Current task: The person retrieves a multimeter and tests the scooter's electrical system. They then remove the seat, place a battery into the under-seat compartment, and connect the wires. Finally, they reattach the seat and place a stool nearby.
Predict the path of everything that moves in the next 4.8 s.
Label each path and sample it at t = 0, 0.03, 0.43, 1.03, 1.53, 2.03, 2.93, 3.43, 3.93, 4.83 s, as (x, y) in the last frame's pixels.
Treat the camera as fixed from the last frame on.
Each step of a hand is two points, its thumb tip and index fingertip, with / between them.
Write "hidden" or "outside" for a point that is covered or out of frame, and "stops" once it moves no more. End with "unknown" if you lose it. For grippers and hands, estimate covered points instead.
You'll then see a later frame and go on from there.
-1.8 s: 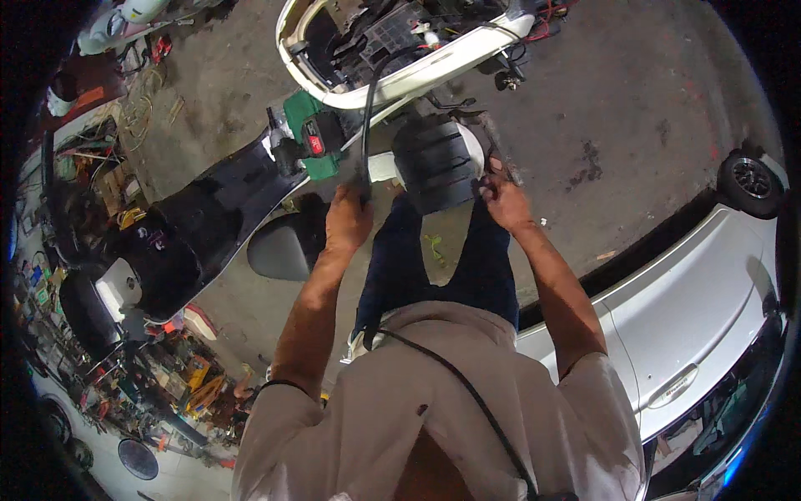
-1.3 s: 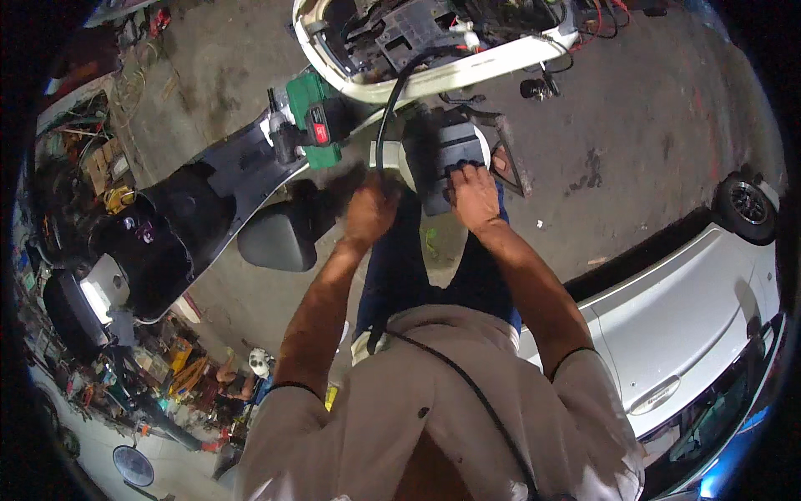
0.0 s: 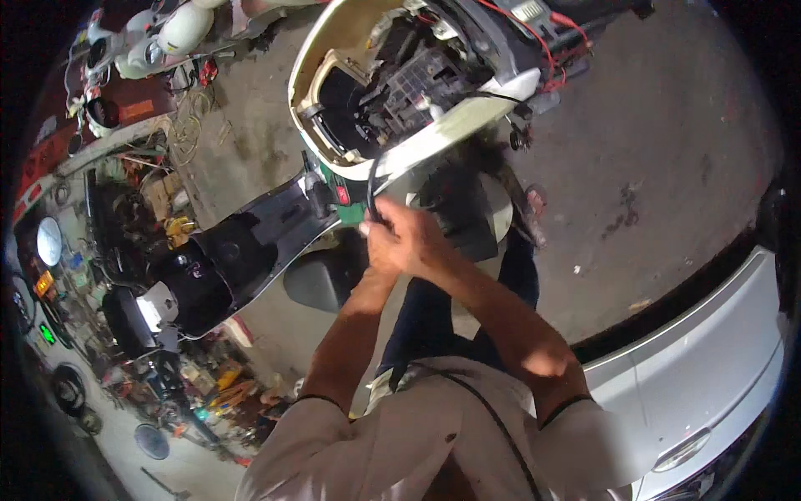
thick black power cable with plug: (374, 169) (381, 168) (459, 164) (513, 161) (523, 163) (514, 154) (516, 167) (525, 169) (450, 170) (342, 225)
left hand: (404, 218)/(403, 211) (397, 217)/(398, 210) (412, 240)/(413, 226) (439, 227)/(425, 206) (431, 211)/(422, 194) (428, 188)/(432, 188) (429, 188)/(428, 186) (430, 188)/(426, 187) (424, 239)/(429, 213) (309, 194)/(322, 199)
right hand: (369, 229)/(376, 216) (367, 234)/(374, 225) (460, 224)/(459, 228) (457, 215)/(459, 213) (469, 205)/(473, 206) (460, 203)/(466, 204) (456, 211)/(463, 207) (468, 212)/(472, 209) (459, 235)/(457, 223) (379, 237)/(372, 208)

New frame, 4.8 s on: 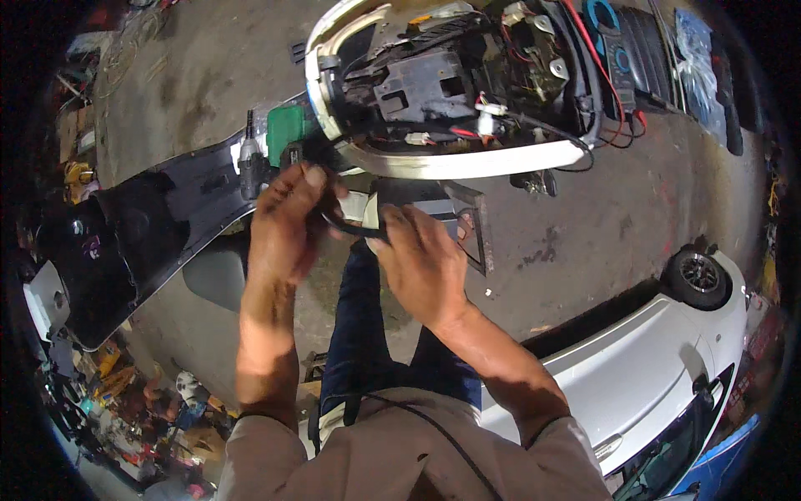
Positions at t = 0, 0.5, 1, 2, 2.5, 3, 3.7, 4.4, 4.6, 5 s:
thick black power cable with plug: (347, 227) (321, 162) (298, 154) (373, 181) (405, 312) (364, 168) (345, 135) (350, 133) (350, 133) hidden
left hand: (314, 172)/(329, 183) (324, 201)/(324, 194) (339, 219)/(338, 210) (431, 227)/(427, 217) (433, 385)/(444, 370) (431, 252)/(434, 226) (421, 219)/(415, 204) (415, 270)/(412, 242) (382, 331)/(374, 322) (320, 375)/(318, 372)
right hand: (383, 249)/(389, 212) (488, 246)/(504, 223) (464, 217)/(470, 201) (499, 268)/(505, 213) (481, 427)/(505, 375) (441, 216)/(435, 220) (425, 200)/(429, 187) (504, 297)/(505, 287) (521, 316)/(524, 309) (536, 317)/(541, 313)

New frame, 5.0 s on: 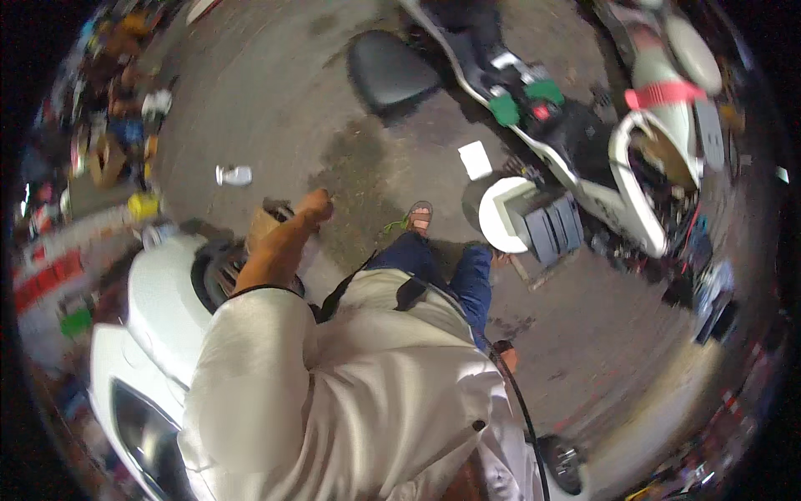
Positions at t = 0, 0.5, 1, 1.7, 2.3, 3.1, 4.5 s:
left hand: (323, 210)/(321, 207) (338, 356)/(336, 352) (350, 365)/(351, 361) (297, 313)/(301, 317) (230, 279)/(232, 280) (206, 187)/(206, 183) (143, 51)/(144, 58)
right hand: (501, 347)/(505, 349) (531, 222)/(537, 218) (450, 191)/(467, 194) (482, 181)/(492, 180) (343, 150)/(354, 164) outside/(311, 3) outside

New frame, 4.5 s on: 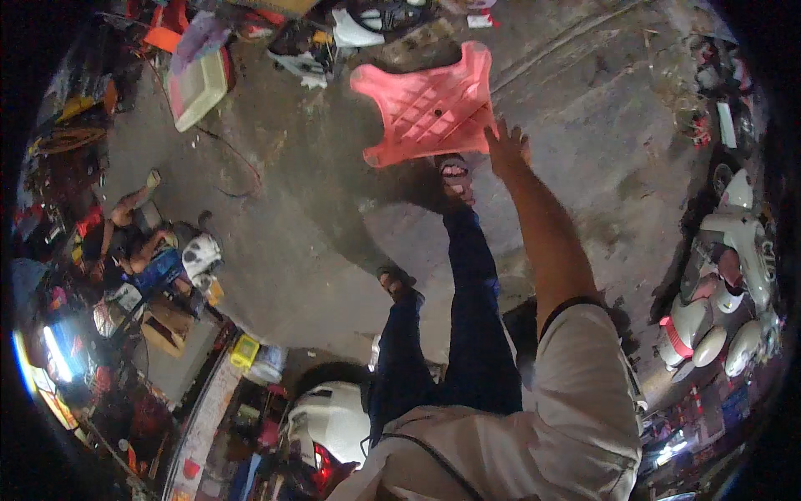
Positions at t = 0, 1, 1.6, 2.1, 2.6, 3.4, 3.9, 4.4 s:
pink plastic stool: (428, 110) (433, 242) (512, 349) (471, 420) (490, 423) (521, 398) (550, 362) (550, 366)
left hand: (340, 435)/(347, 437) (313, 254)/(332, 248) (530, 419)/(531, 404) (510, 448)/(502, 446) (521, 424)/(513, 420) (524, 406)/(523, 397) (532, 384)/(535, 376) (409, 420)/(409, 417)
right hand: (501, 169)/(490, 133) (533, 464)/(531, 443) (480, 459)/(480, 449) (452, 460)/(454, 451) (487, 456)/(484, 451) (529, 419)/(525, 413) (540, 374)/(542, 368) (512, 397)/(515, 392)

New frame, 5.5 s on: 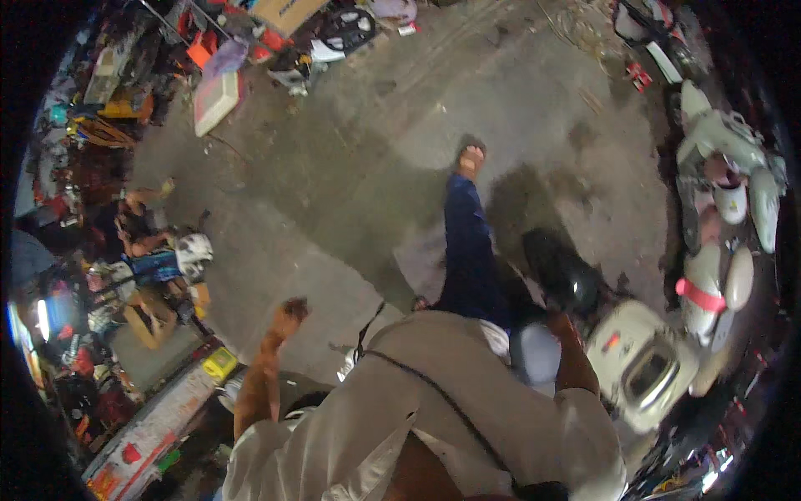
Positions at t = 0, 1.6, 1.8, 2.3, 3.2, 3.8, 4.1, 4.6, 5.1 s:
dark brown brick: hidden (432, 6) (440, 17) outside (534, 68) (511, 325) (532, 386) (486, 407) (563, 429)
left hand: (300, 315)/(304, 312) (436, 21)/(429, 10) (439, 29)/(438, 13) outside (534, 71)/(572, 78) (509, 334)/(541, 314) (523, 396)/(550, 372) (485, 414)/(502, 390) (559, 438)/(565, 418)
right hand: (537, 312)/(540, 305) (470, 37)/(508, 60) (469, 37)/(506, 59) (482, 80)/(478, 107) (249, 181)/(250, 176) (330, 403)/(329, 400) (342, 393)/(342, 389) outside (598, 451)/(609, 444)

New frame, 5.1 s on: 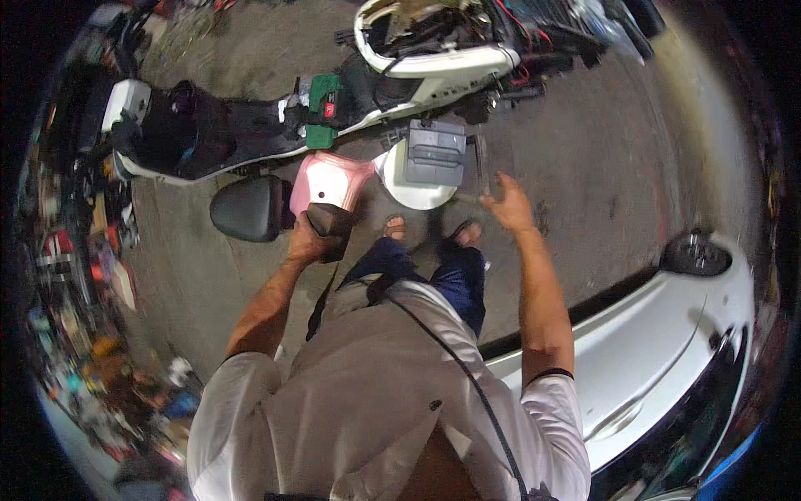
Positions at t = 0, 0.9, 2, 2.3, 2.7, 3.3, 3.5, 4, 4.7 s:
black and grey battery pack: (434, 152) (437, 158) (435, 141) (425, 141) (418, 139) (431, 141) (435, 144) (434, 141) (432, 126)
dark brown brick: (329, 227) (374, 222) (429, 167) (425, 158) hidden hidden hidden hidden hidden
left hand: (337, 240)/(305, 214) (392, 230)/(357, 226) (424, 179)/(411, 175) (420, 174)/(430, 171) (410, 171)/(429, 166) (398, 160)/(416, 147) (396, 159)/(415, 149) (397, 158)/(409, 157) (383, 122)/(379, 118)
right hand: (486, 198)/(501, 173) (438, 168)/(448, 158) (475, 153)/(480, 153) (458, 149)/(466, 149) (444, 155)/(451, 150) (431, 147)/(440, 148) (434, 149)/(441, 147) (431, 153)/(443, 149) (447, 131)/(446, 124)

